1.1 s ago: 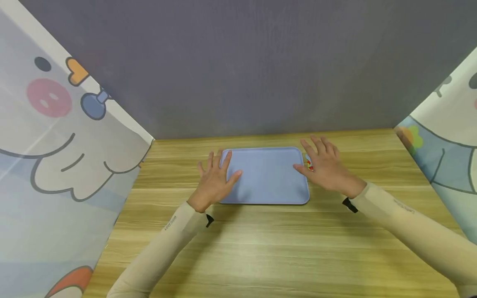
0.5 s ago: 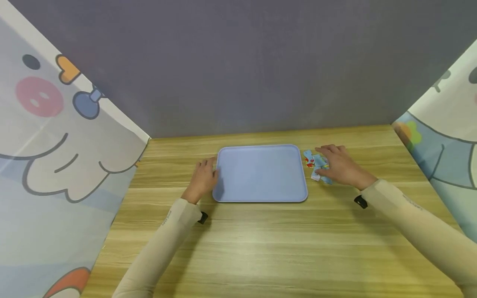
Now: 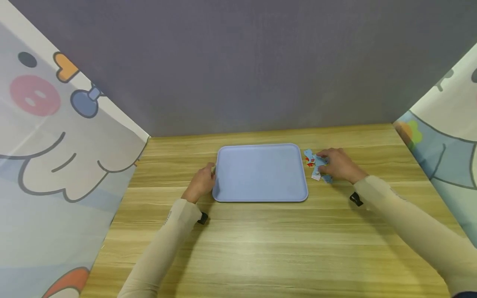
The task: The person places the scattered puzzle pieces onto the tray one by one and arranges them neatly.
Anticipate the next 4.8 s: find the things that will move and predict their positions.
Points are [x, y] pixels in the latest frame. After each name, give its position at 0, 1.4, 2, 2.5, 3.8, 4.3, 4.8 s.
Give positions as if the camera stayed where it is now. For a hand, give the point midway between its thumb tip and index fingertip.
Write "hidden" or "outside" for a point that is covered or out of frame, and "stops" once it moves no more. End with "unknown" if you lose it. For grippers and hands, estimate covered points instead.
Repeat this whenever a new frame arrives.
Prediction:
plain light blue puzzle piece: [320, 161] [319, 159] [320, 160] [315, 151] [262, 165] [254, 166] [254, 164]
right hand: [321, 162] [320, 160] [323, 162] [317, 152] [261, 167] [253, 170] [255, 165]

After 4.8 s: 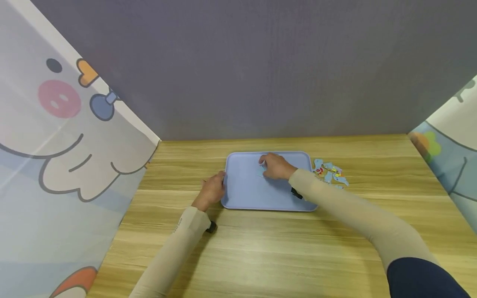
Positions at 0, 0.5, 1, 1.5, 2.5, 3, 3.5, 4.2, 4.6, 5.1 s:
plain light blue puzzle piece: [262, 170] [263, 172] [252, 171] [241, 168] stops
right hand: [263, 171] [263, 175] [252, 173] [240, 170] [275, 163] [315, 158] [323, 166] [320, 170] [320, 168] [321, 163]

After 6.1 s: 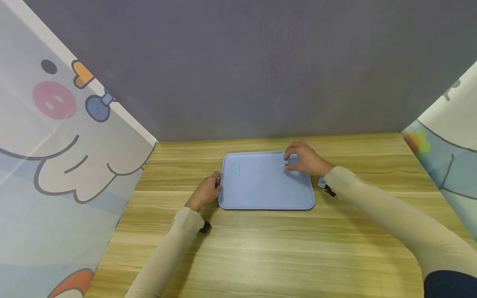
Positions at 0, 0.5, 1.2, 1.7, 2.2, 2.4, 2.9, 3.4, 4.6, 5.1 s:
blue puzzle piece with red tip: [285, 163] [264, 166] [251, 169] [244, 167] stops
right hand: [287, 166] [265, 169] [251, 173] [244, 171] [248, 168] [256, 163] [278, 157] [306, 156] [331, 170] [331, 172]

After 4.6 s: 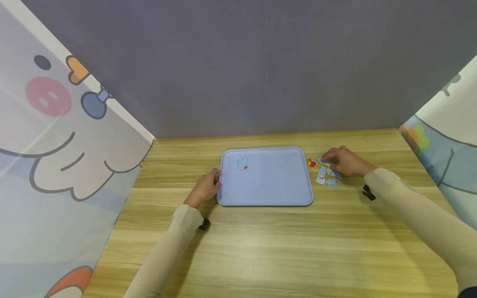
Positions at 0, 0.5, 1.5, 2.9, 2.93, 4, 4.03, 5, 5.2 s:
blue and yellow puzzle piece: [326, 163] [327, 164] [305, 158] [265, 160] [265, 160] [253, 163] stops
right hand: [331, 166] [331, 168] [307, 160] [265, 164] [265, 164] [255, 166] [256, 166] [311, 156] [315, 162]

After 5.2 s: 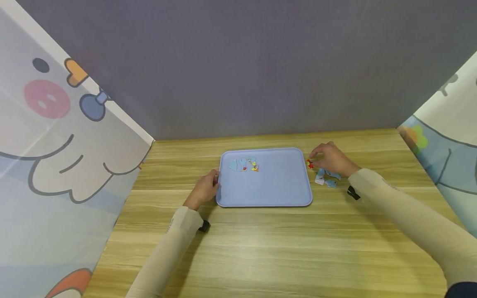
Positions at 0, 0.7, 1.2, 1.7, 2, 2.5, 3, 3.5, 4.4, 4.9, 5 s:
red and orange puzzle piece: [311, 165] [311, 163] [309, 155] [292, 159] [281, 162] [266, 162] [262, 162] stops
right hand: [314, 162] [312, 165] [311, 159] [294, 164] [281, 165] [266, 166] [262, 166] [262, 167] [295, 164] [315, 170] [319, 172]

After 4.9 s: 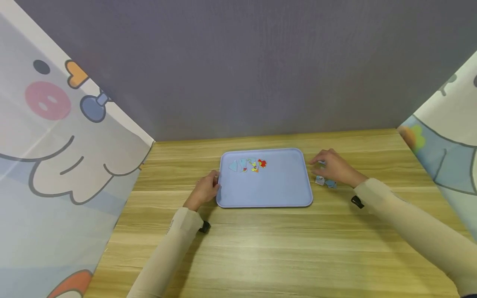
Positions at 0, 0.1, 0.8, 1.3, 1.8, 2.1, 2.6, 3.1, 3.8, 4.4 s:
blue and white puzzle piece: [320, 180] [320, 180] [319, 177] [320, 177] [322, 171] [317, 170] [301, 170] [282, 163] [272, 165] [273, 164]
right hand: [315, 169] [318, 172] [324, 180] [324, 180] [326, 175] [322, 174] [305, 173] [285, 166] [274, 167] [275, 168]

